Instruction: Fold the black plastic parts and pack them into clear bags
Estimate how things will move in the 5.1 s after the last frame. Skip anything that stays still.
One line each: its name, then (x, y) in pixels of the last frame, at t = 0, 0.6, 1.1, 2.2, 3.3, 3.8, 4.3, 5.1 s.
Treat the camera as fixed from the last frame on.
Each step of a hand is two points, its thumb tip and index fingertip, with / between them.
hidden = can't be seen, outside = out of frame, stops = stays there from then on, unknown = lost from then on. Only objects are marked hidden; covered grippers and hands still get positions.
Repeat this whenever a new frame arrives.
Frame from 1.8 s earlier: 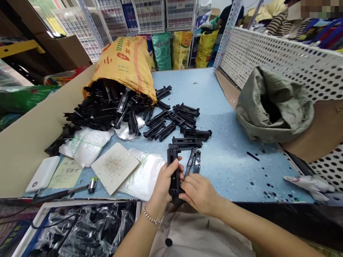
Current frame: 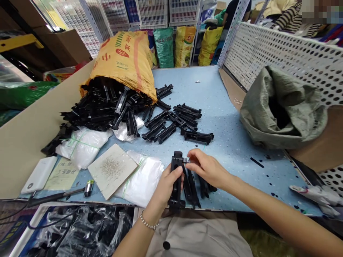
black plastic part: (177, 180) (178, 185) (178, 183) (176, 172) (172, 178) (182, 182) hidden hidden
black plastic part: (197, 136) (197, 136) (197, 136) (197, 136) (197, 136) (197, 136) (183, 162) (175, 167)
black plastic part: (205, 186) (205, 186) (205, 186) (205, 186) (205, 186) (208, 173) (221, 171) (221, 171)
left hand: (184, 168)/(184, 171) (185, 169)/(186, 175) (185, 172)/(185, 172) (180, 170)/(174, 159) (175, 166)/(176, 168) (178, 168)/(175, 160) (185, 159)/(181, 148) (170, 153)/(173, 149)
right hand: (186, 163)/(187, 166) (187, 164)/(187, 170) (185, 162)/(188, 172) (179, 191)/(183, 208) (182, 205)/(185, 205) (202, 157)/(201, 152) (193, 155)/(188, 168) (181, 191)/(186, 188)

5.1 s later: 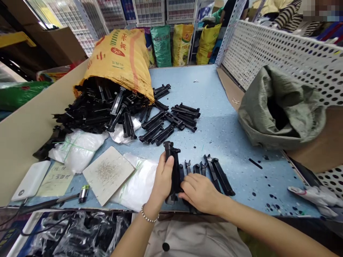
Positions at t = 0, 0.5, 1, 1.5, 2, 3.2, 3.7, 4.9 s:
black plastic part: (173, 171) (198, 176) stops
black plastic part: (186, 123) (185, 119) (184, 136) (179, 174) (175, 183) (160, 181) (182, 185) (143, 191)
left hand: (168, 157)/(171, 153) (173, 174)/(172, 162) unknown
right hand: (179, 197)/(185, 193) (193, 124)/(192, 123) (195, 168)/(193, 167) (186, 161)/(188, 172) (185, 160)/(184, 172) (194, 184)/(195, 174) (198, 196)/(196, 173) (160, 194)/(157, 190)

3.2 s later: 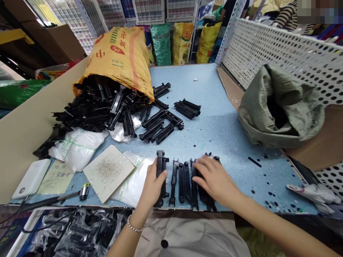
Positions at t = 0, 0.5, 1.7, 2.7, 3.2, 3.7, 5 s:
black plastic part: (182, 182) (182, 182) (182, 182) (182, 182) (182, 182) (182, 182) (162, 172)
black plastic part: (160, 178) (182, 182) (144, 188) (141, 206) hidden hidden hidden
clear plastic bag: hidden hidden (138, 186) (153, 188) hidden hidden hidden
left hand: (168, 172)/(163, 160) (175, 170)/(171, 160) (133, 193)/(135, 194) (159, 224)/(163, 194) outside unknown
right hand: (194, 181)/(195, 171) (198, 193)/(196, 171) (160, 191)/(157, 188) (163, 196)/(161, 202) (145, 246)/(141, 232) (175, 203)/(174, 200) (161, 185)/(161, 184)

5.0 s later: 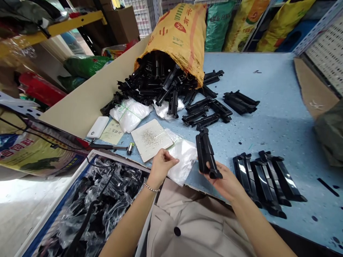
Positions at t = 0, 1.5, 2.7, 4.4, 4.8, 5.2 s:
black plastic part: (268, 188) (268, 188) (268, 188) (268, 188) (254, 189) (228, 152)
black plastic part: (248, 178) (247, 183) (189, 148) hidden hidden hidden
right hand: (203, 165)/(201, 164) (247, 169)/(229, 160) (187, 158)/(181, 157) (243, 178)/(234, 171) (257, 173)/(241, 169) (221, 163)/(211, 165)

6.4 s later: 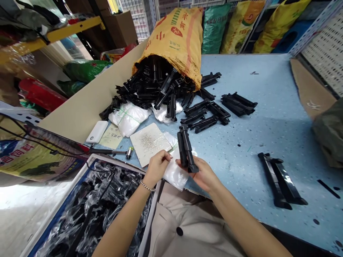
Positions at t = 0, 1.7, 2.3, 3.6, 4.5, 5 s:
black plastic part: (282, 180) (282, 180) (265, 183) (202, 160) (184, 168) hidden
left hand: (167, 161)/(168, 162) (123, 196)/(123, 197) (181, 166)/(178, 168) (169, 161)/(170, 161) (196, 199)/(203, 176) unknown
right hand: (189, 156)/(183, 160) (217, 184)/(208, 179) (269, 185)/(265, 178) (202, 165)/(200, 166) (191, 179)/(189, 176) (175, 178)/(173, 173)

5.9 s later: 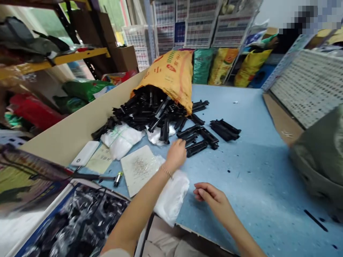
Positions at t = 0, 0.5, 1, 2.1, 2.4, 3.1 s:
black plastic part: (189, 141) (227, 188) (221, 193) (234, 201) stops
black plastic part: (197, 148) (197, 148) (197, 148) (200, 163) (208, 179) (205, 188)
left hand: (185, 154)/(186, 148) (220, 189)/(218, 174) (223, 196)/(211, 170) (207, 167)/(200, 159) (215, 173)/(213, 179) (207, 172)/(212, 184)
right hand: (199, 190)/(194, 188) (232, 177)/(228, 164) (229, 176)/(225, 185) (213, 160)/(208, 160) (221, 162)/(217, 168) (214, 209)/(209, 199)

